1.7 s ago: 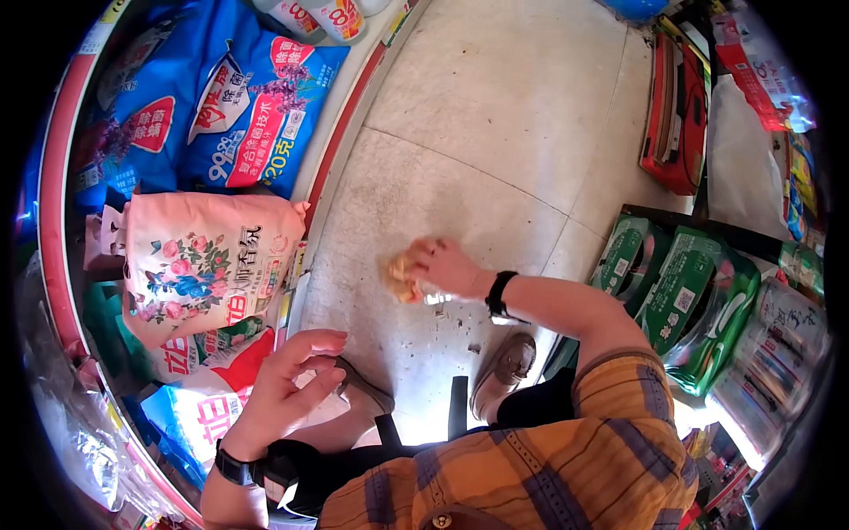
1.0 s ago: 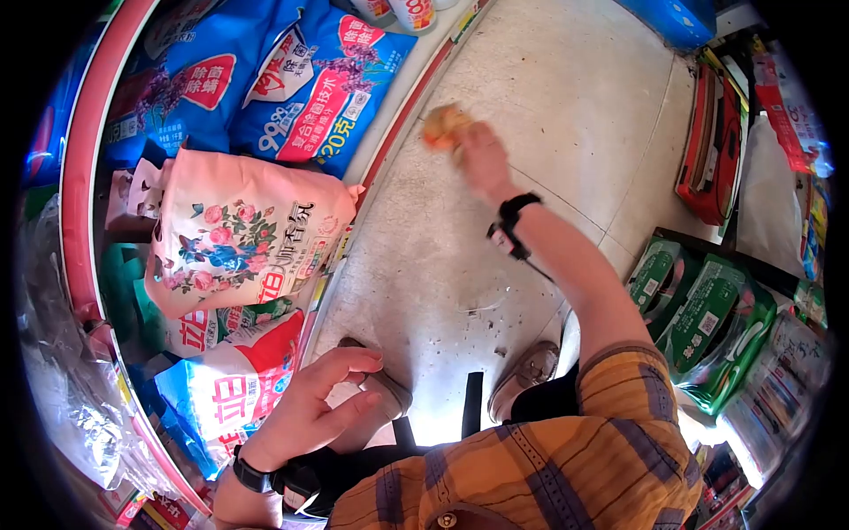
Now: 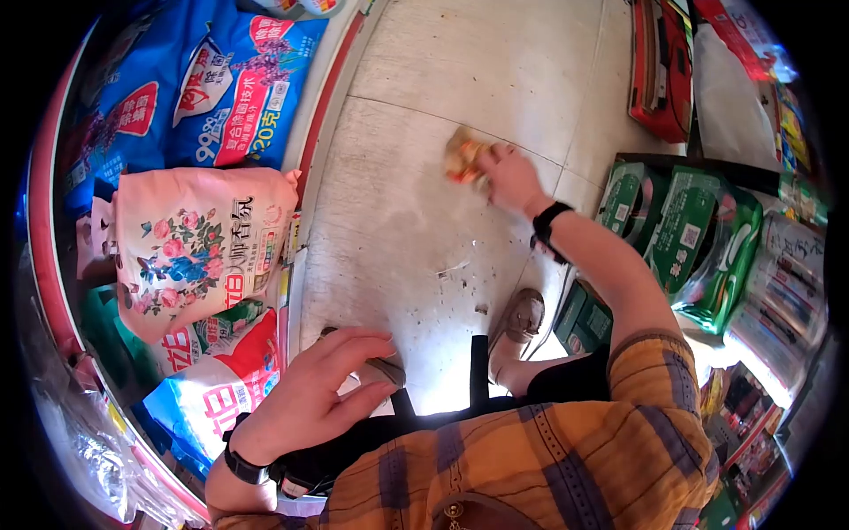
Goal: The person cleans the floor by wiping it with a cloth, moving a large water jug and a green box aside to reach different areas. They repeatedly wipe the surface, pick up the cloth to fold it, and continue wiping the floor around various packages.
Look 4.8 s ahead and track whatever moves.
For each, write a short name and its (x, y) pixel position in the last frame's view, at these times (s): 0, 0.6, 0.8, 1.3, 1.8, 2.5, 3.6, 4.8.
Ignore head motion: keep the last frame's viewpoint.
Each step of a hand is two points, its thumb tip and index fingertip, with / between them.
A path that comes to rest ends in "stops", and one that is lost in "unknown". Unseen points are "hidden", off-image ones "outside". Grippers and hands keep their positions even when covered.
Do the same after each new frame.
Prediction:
orange cleaning cloth: (466, 158) (486, 163) (504, 167) (497, 234) (495, 234) (498, 234) stops
left hand: (387, 390)/(388, 350) (428, 413)/(435, 374) (445, 423)/(461, 383) (463, 357)/(481, 321) (453, 344)/(477, 309) (461, 363)/(480, 331) (451, 374)/(469, 341) (509, 406)/(533, 375)
right hand: (493, 175)/(482, 158) (518, 173)/(501, 158) (525, 192)/(517, 172) (498, 265)/(495, 228) (499, 269)/(493, 225) (500, 262)/(493, 226) (507, 520)/(515, 501) (582, 432)/(567, 397)

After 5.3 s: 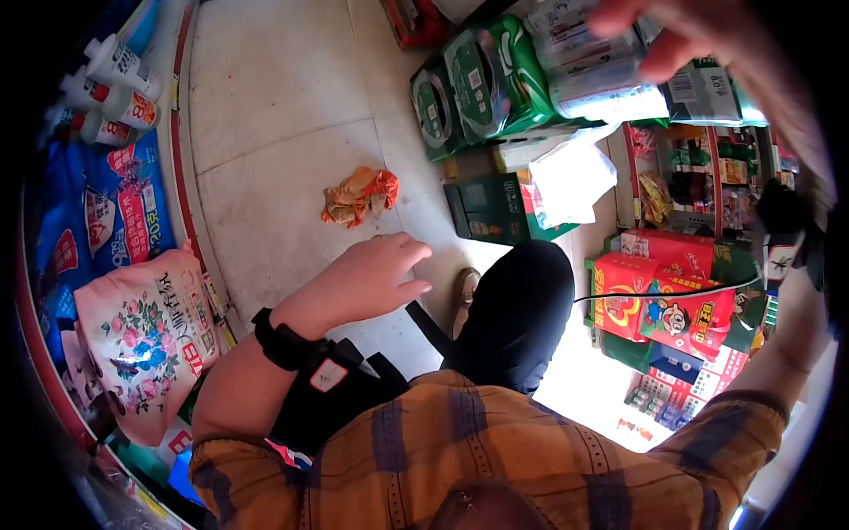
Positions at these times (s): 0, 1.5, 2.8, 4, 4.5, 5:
orange cleaning cloth: (359, 196) (359, 196) (359, 196) (359, 196) (359, 196) (351, 247)
left hand: (419, 283)/(421, 253) (568, 343)/(594, 329) (454, 507)/(450, 506) (488, 474)/(488, 468) (399, 440)/(382, 425) (394, 422)/(372, 403)
right hand: (655, 41)/(596, 16) (530, 254)/(533, 260) (575, 286)/(571, 287) (558, 342)/(554, 339) (342, 323)/(332, 323) (374, 251)/(355, 251)

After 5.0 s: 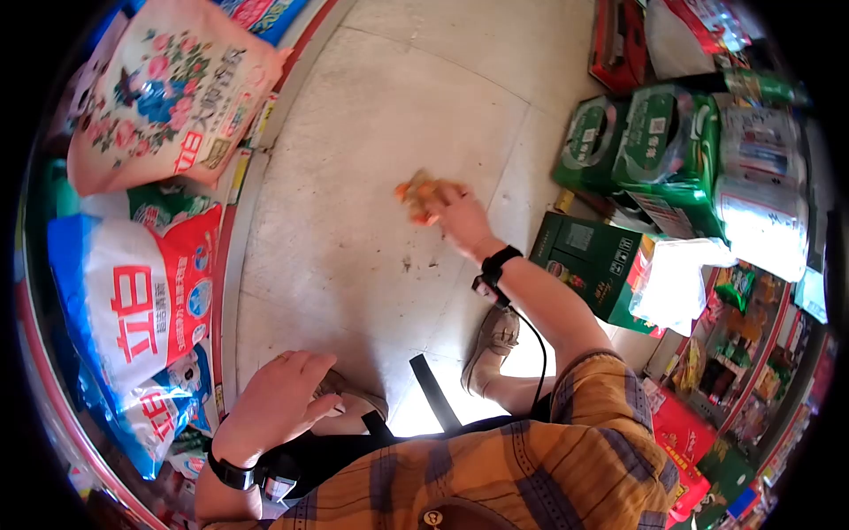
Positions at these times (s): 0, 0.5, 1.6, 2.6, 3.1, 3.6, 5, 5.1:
orange cleaning cloth: (424, 197) (516, 162) (443, 203) (469, 224) (501, 152) (345, 108) (276, 185) (279, 166)
left hand: (335, 398)/(327, 358) (348, 399)/(346, 358) (358, 419)/(365, 372) (352, 436)/(361, 385) (313, 443)/(317, 395) (241, 469)/(217, 453) (248, 473)/(228, 460) (245, 471)/(226, 458)
right hand: (444, 217)/(427, 204) (523, 176)/(527, 159) (458, 213)/(455, 192) (474, 240)/(480, 219) (493, 162)/(503, 141) (349, 140)/(341, 125) (284, 195)/(274, 185) (287, 169)/(274, 155)

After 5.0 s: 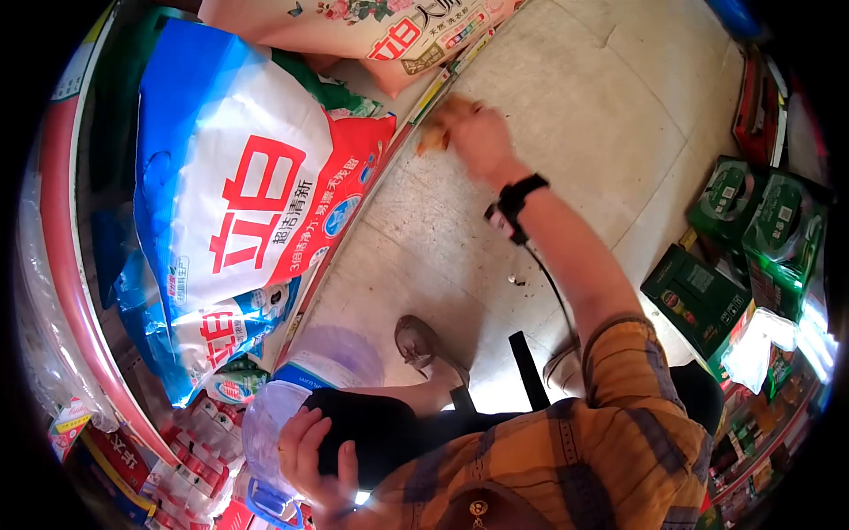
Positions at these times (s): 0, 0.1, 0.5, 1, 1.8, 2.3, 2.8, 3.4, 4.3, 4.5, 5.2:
orange cleaning cloth: (447, 122) (455, 103) (401, 197) (418, 191) (426, 178) (413, 168) (387, 244) (535, 104) (568, 157) (512, 255) (609, 172)
right hand: (458, 135)/(447, 121) (468, 111)/(456, 90) (406, 206)/(391, 193) (398, 201)/(390, 177) (411, 188)/(405, 179) (422, 175)/(413, 169) (377, 274)/(369, 263) (538, 118)/(523, 91) (569, 176)/(567, 162) (516, 275)/(506, 265) (609, 194)/(603, 179)

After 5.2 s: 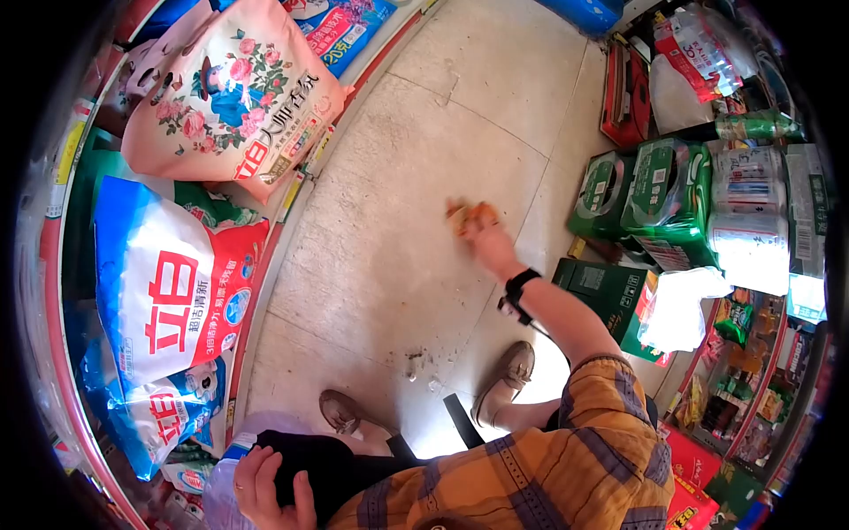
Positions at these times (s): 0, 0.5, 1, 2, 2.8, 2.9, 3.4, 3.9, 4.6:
orange cleaning cloth: (471, 216) (432, 258) (412, 317) (368, 267) (336, 291) (346, 272) (366, 235) (351, 247) (386, 163)
left hand: (298, 475)/(279, 457) (298, 485)/(279, 468) (301, 483)/(283, 465) (359, 486)/(343, 451) (402, 461)/(396, 437) (403, 465)/(396, 441) (399, 462)/(396, 436) (399, 459)/(395, 432) (381, 449)/(379, 418)
right hand: (475, 236)/(467, 224) (444, 270)/(431, 258) (425, 332)/(415, 324) (386, 266)/(364, 251) (352, 283)/(340, 282) (355, 261)/(344, 258) (374, 214)/(366, 210) (358, 271)/(357, 247) (389, 178)/(384, 150)

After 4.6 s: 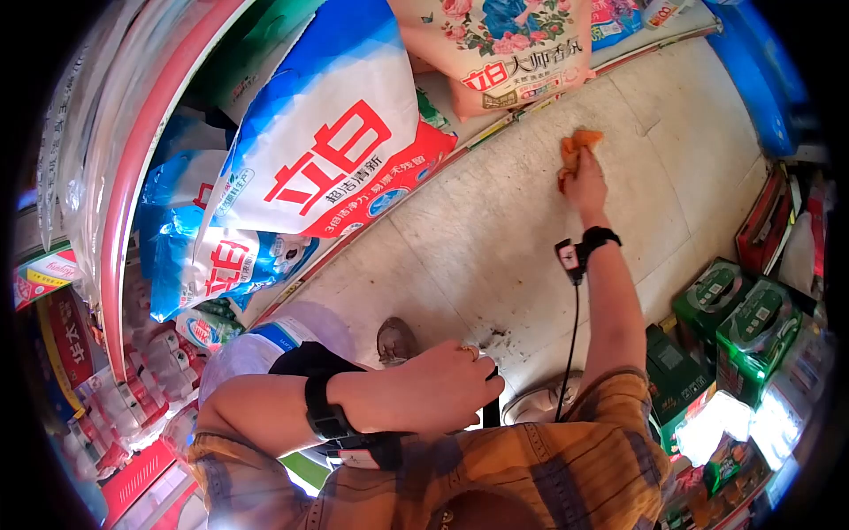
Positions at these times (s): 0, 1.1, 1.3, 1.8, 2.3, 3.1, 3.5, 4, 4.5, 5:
orange cleaning cloth: (574, 154) (649, 235) (662, 267) (592, 279) (645, 253) (614, 257) (520, 300) (551, 209) (446, 247) (448, 245)
left hand: (468, 415)/(483, 386) (507, 405)/(526, 373) (510, 408)/(531, 375) (504, 418)/(535, 390) (510, 417)/(537, 389) (504, 425)/(532, 396) (504, 426)/(533, 397) (497, 433)/(517, 404) (514, 445)/(515, 416) (507, 443)/(502, 420)
right hand: (570, 169)/(579, 142) (643, 250)/(661, 234) (651, 276)/(671, 265) (572, 296)/(590, 279) (651, 267)/(656, 257) (620, 279)/(627, 263) (538, 321)/(534, 305) (561, 226)/(557, 206) (451, 256)/(437, 248) (462, 252)/(442, 243)

